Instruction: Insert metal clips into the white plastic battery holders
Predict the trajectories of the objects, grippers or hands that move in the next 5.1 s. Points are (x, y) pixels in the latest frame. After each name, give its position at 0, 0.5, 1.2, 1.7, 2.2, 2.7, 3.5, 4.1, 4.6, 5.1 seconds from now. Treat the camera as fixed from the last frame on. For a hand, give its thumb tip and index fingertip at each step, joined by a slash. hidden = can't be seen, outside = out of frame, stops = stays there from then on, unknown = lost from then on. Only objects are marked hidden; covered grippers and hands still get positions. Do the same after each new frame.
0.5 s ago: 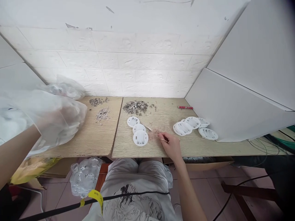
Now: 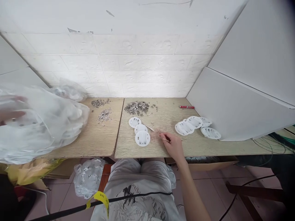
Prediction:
round white plastic battery holder: hidden (71, 130) (123, 125) (123, 124) (124, 125) (123, 122) (134, 112) (135, 108) (137, 110) (135, 108)
round white plastic battery holder: hidden (93, 139) (130, 140) (128, 143) stops
thin wooden stick: (166, 139) (165, 137) (153, 133) (156, 134) (146, 112) (144, 113) (148, 109) (149, 109) stops
right hand: (162, 135)/(160, 138) (160, 135)/(158, 137) (148, 132)/(149, 131) (152, 132)/(151, 132) (145, 113)/(143, 112) (143, 113)/(142, 115) (142, 108)/(141, 108) (143, 108)/(143, 110) stops

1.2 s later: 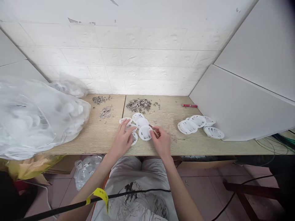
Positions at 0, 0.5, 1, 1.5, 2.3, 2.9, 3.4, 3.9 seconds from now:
round white plastic battery holder: (125, 122) (125, 122) (127, 122) (125, 120) (136, 109) (138, 105) (140, 107) (137, 105)
thin wooden stick: (155, 131) (159, 132) (149, 109) (146, 111) (151, 107) (152, 106) stops
left hand: (130, 135)/(137, 128) (125, 133)/(129, 127) (130, 124)/(132, 117) (128, 122)/(130, 112) (138, 107)/(138, 106) (140, 108)/(141, 103) (142, 109)/(143, 105) (138, 105)/(138, 103)
right hand: (151, 130)/(152, 129) (155, 130)/(154, 131) (147, 111)/(146, 109) (145, 111)/(144, 113) (145, 105)/(144, 105) (146, 106)/(146, 107) stops

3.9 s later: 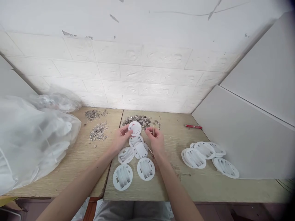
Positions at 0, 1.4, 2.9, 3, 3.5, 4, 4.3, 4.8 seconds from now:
round white plastic battery holder: (135, 128) (136, 134) (135, 139) (135, 139) (135, 140) stops
thin wooden stick: (153, 132) (150, 133) (147, 132) (147, 132) (146, 133) stops
left hand: (135, 130)/(136, 124) (137, 131)/(132, 134) (140, 134)/(138, 133) (140, 134)/(138, 133) (140, 135)/(140, 135) (139, 134)/(140, 135) stops
right hand: (146, 130)/(146, 130) (142, 131)/(143, 133) (139, 133)/(141, 133) (139, 133)/(141, 134) (138, 134)/(141, 135) (138, 133)/(140, 135) stops

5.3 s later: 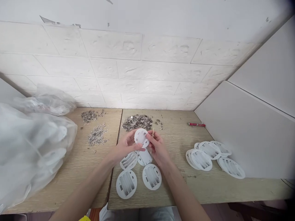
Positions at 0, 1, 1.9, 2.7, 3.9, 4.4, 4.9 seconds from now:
round white plastic battery holder: (142, 138) (139, 137) (138, 135) (140, 136) (139, 135) (140, 140) (140, 148)
thin wooden stick: (153, 133) (146, 139) (146, 138) (145, 139) (146, 137) (149, 138) (147, 154)
left hand: (142, 145)/(143, 131) (142, 142)/(141, 131) (141, 141)/(139, 128) (144, 142)/(141, 131) (141, 139)/(139, 129) (143, 139)/(141, 133) (139, 150)/(143, 148)
right hand: (147, 134)/(148, 134) (145, 138)/(142, 139) (145, 138)/(142, 138) (144, 139)/(141, 139) (146, 137)/(142, 135) (146, 136)/(145, 136) (146, 152)/(141, 148)

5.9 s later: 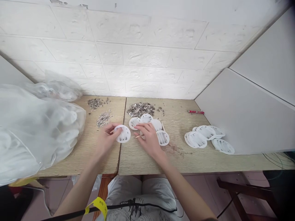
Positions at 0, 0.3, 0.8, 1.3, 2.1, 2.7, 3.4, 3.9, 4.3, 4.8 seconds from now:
round white plastic battery holder: (122, 134) (129, 137) (133, 156) (133, 158) (138, 144) (139, 136) (140, 135) (145, 135) (142, 131) (144, 128)
thin wooden stick: (138, 136) (139, 135) (138, 143) (139, 141) (150, 137) (150, 136) (148, 136) (149, 135) (151, 130) (153, 131)
left hand: (123, 128)/(123, 128) (130, 133)/(131, 132) (132, 149)/(135, 148) (133, 153)/(135, 152) (136, 150)/(139, 134) (137, 139)/(136, 128) (142, 139)/(137, 128) (146, 139)/(142, 129) (140, 134)/(139, 124) (136, 134)/(138, 125)
right hand: (136, 133)/(133, 130) (133, 132)/(132, 131) (138, 148)/(142, 151) (140, 152)/(141, 153) (142, 139)/(143, 143) (150, 134)/(146, 139) (147, 135)/(146, 140) (148, 134)/(147, 139) (148, 129)/(144, 132) (151, 131)/(148, 131)

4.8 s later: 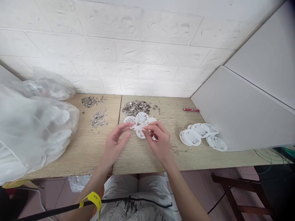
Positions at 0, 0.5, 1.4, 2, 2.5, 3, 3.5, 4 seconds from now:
round white plastic battery holder: (138, 127) (136, 135) (129, 151) (130, 154) (133, 136) (130, 133) (130, 132) (132, 133)
thin wooden stick: (147, 130) (143, 139) (131, 139) (131, 142) (144, 130) (139, 133) stops
left hand: (130, 133)/(132, 124) (133, 136)/(136, 133) (128, 144)/(127, 145) (128, 147)/(127, 149) (131, 144)/(132, 127) (128, 137)/(129, 126) (129, 135)/(128, 125) (132, 136)/(131, 125)
right hand: (145, 130)/(142, 130) (146, 138)/(139, 139) (138, 144)/(137, 146) (139, 147)/(138, 148) (136, 132)/(138, 134) (138, 133)/(135, 134) (137, 133)/(135, 136) (137, 132)/(139, 140)

